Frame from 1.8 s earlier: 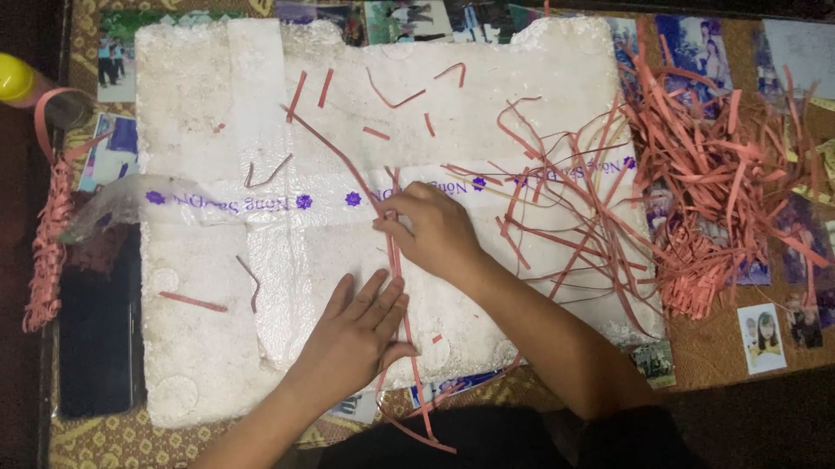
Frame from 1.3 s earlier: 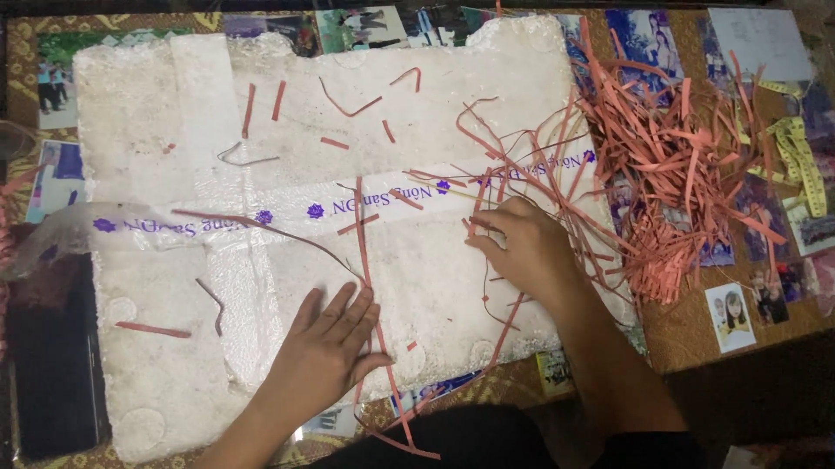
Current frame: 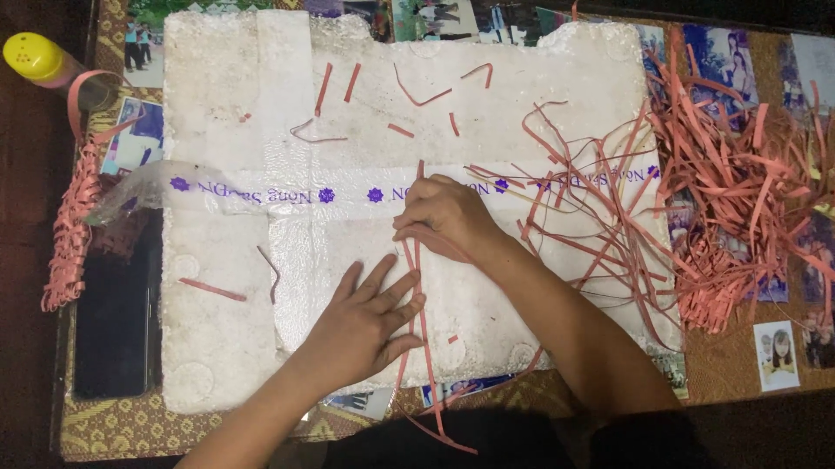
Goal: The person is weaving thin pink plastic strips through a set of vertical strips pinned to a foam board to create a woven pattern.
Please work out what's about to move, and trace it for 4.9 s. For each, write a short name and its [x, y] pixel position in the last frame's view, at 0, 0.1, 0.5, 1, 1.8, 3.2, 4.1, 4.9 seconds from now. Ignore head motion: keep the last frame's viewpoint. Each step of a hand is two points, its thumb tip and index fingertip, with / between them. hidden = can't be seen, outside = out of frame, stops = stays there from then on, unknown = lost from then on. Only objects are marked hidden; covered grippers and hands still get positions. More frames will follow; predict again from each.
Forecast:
straight pink strip: hidden hidden [550, 213] [560, 194] [462, 267] [553, 224] stops
long pink strip: hidden hidden hidden hidden hidden [563, 265] [686, 253] [444, 168]
right hand: [396, 236]/[395, 231] [399, 225]/[400, 224] [520, 241]/[525, 229] [526, 221]/[526, 219] [471, 302]/[479, 301] [519, 279]/[526, 252] [612, 291]/[625, 312] [454, 203]/[445, 210]

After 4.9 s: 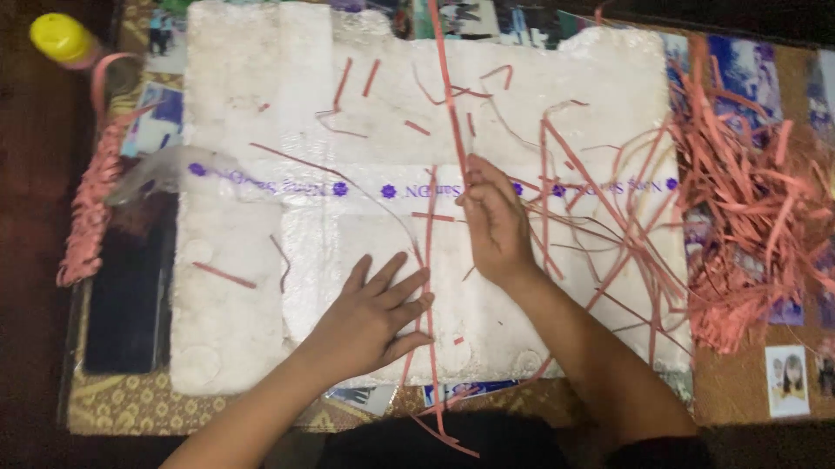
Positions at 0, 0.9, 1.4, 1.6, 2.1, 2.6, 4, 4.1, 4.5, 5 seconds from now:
long pink strip: [463, 163] [479, 246] [448, 271] [440, 284] [440, 280] stops
left hand: [431, 341]/[428, 303] [437, 330]/[436, 295] [440, 329]/[452, 285] [439, 326]/[455, 282] [424, 330]/[449, 292] [431, 327]/[451, 293] [447, 344]/[446, 292] stops
right hand: [471, 198]/[462, 205] [484, 301]/[470, 273] [456, 329]/[460, 275] [445, 350]/[461, 279] [456, 316]/[445, 284] [444, 256]/[430, 229] [405, 234]/[402, 227] [407, 218]/[414, 216] [386, 224]/[413, 209] [407, 233]/[407, 233]

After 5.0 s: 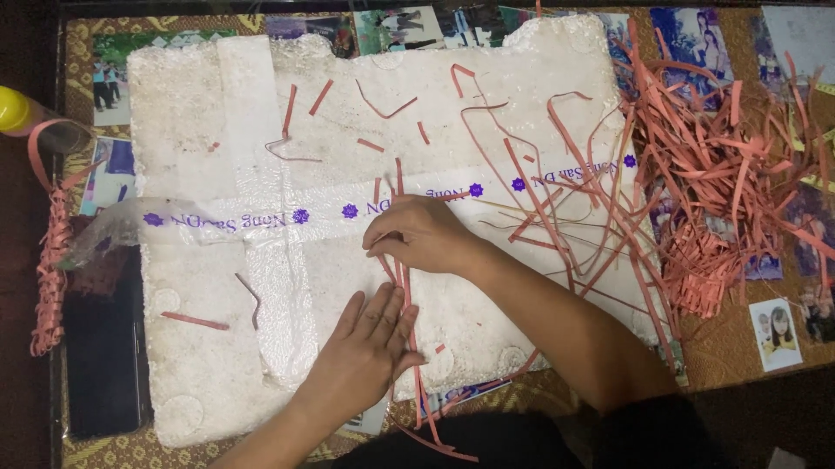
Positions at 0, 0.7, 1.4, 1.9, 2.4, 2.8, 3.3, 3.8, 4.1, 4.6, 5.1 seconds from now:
straight pink strip: [540, 208] [540, 208] [540, 208] [546, 217] [491, 251] [419, 295] [405, 282] stops
long pink strip: hidden hidden hidden hidden hidden hidden [655, 241] [619, 227] [668, 151] [784, 229] hidden
right hand: [370, 251]/[370, 250] [429, 271]/[396, 277] [431, 287]/[394, 280] [551, 263]/[564, 254] [513, 316]/[516, 278] [428, 350]/[421, 306] [650, 244]/[658, 222] [612, 248]/[616, 244] [713, 243]/[714, 253] outside outside

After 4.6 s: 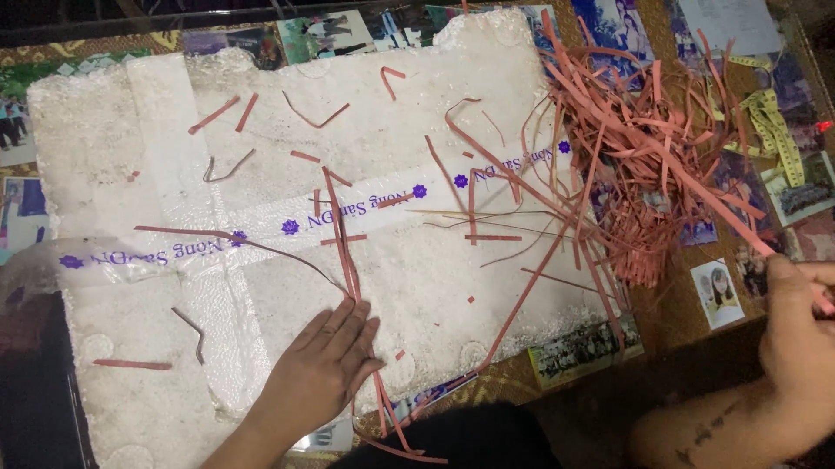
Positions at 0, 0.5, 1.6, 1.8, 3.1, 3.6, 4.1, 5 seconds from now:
long curved pink strip: [327, 279] [329, 278] [327, 279] [326, 282] [333, 259] [331, 271] [332, 279] [336, 279]
long pink strip: [705, 195] hidden [370, 283] [369, 293] stops
long pink strip: hidden hidden [533, 284] [533, 284] [533, 284] [533, 284] [541, 278] [644, 274]
right hand: [779, 263]/[781, 282] [795, 275]/[787, 268] [405, 390]/[393, 348] [404, 400]/[390, 362] [384, 294]/[346, 291] [383, 310]/[349, 284] [552, 277]/[561, 245] [637, 278]/[643, 251]

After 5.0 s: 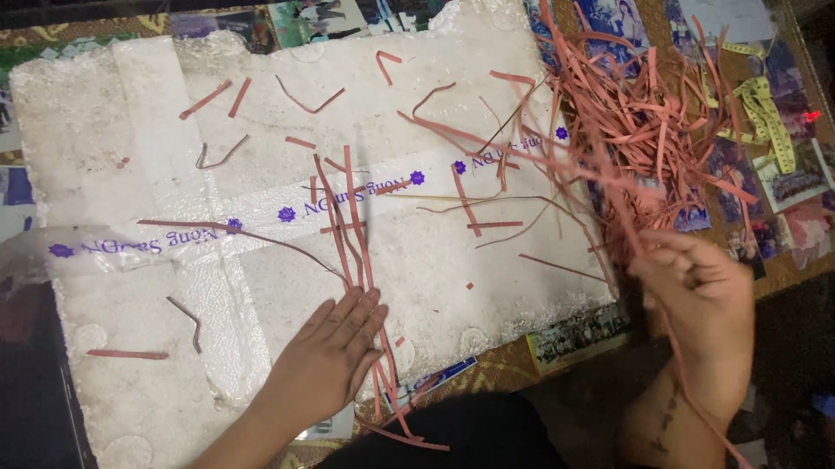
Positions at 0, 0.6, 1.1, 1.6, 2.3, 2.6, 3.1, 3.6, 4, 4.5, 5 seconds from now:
long pink strip: [639, 258] [520, 265] [387, 279] [382, 283] stops
pink strip with bent tip: hidden hidden [521, 182] [521, 182] [524, 175] [523, 185] [527, 231] [688, 204] [493, 241] [423, 282] [399, 294]
right hand: [633, 263]/[638, 236] [519, 273]/[523, 245] [382, 277]/[375, 226] [379, 276]/[363, 248] [518, 176]/[523, 165] [524, 191]/[524, 180] [531, 239]/[527, 209] [690, 191]/[687, 156] [503, 263]/[509, 226] [435, 305]/[423, 275] [394, 305]/[390, 290]

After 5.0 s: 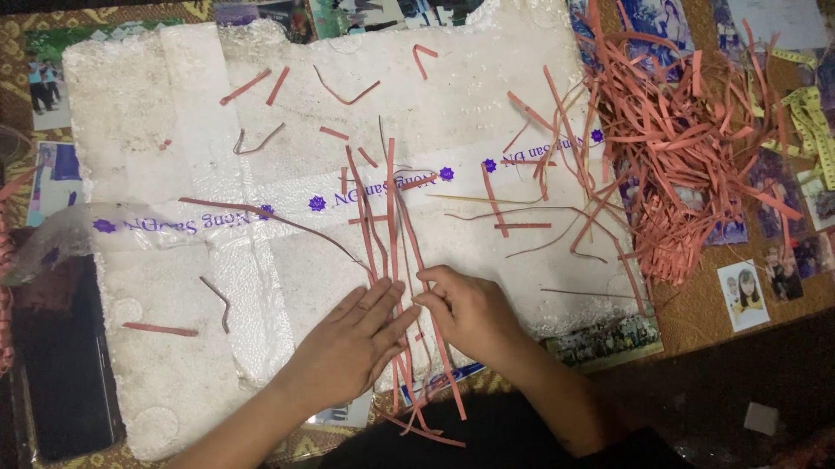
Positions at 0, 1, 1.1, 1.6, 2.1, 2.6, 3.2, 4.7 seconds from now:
long curved pink strip: [356, 259] [351, 257] [351, 255] [351, 257] [352, 258] [353, 258] [349, 256] [337, 264]
long pink strip: [410, 276] [406, 273] [406, 272] [407, 273] [408, 275] [408, 274] [406, 276] [408, 295]
pink strip with bent tip: [427, 287] [425, 289] [425, 288] [423, 289] [422, 288] [417, 287] [412, 292] [412, 304]
right hand: [421, 297]/[418, 282] [439, 316]/[421, 285] [437, 316]/[421, 285] [439, 317]/[420, 286] [428, 318]/[417, 284] [430, 310]/[409, 296] [424, 313]/[407, 298] [327, 266]/[335, 266]

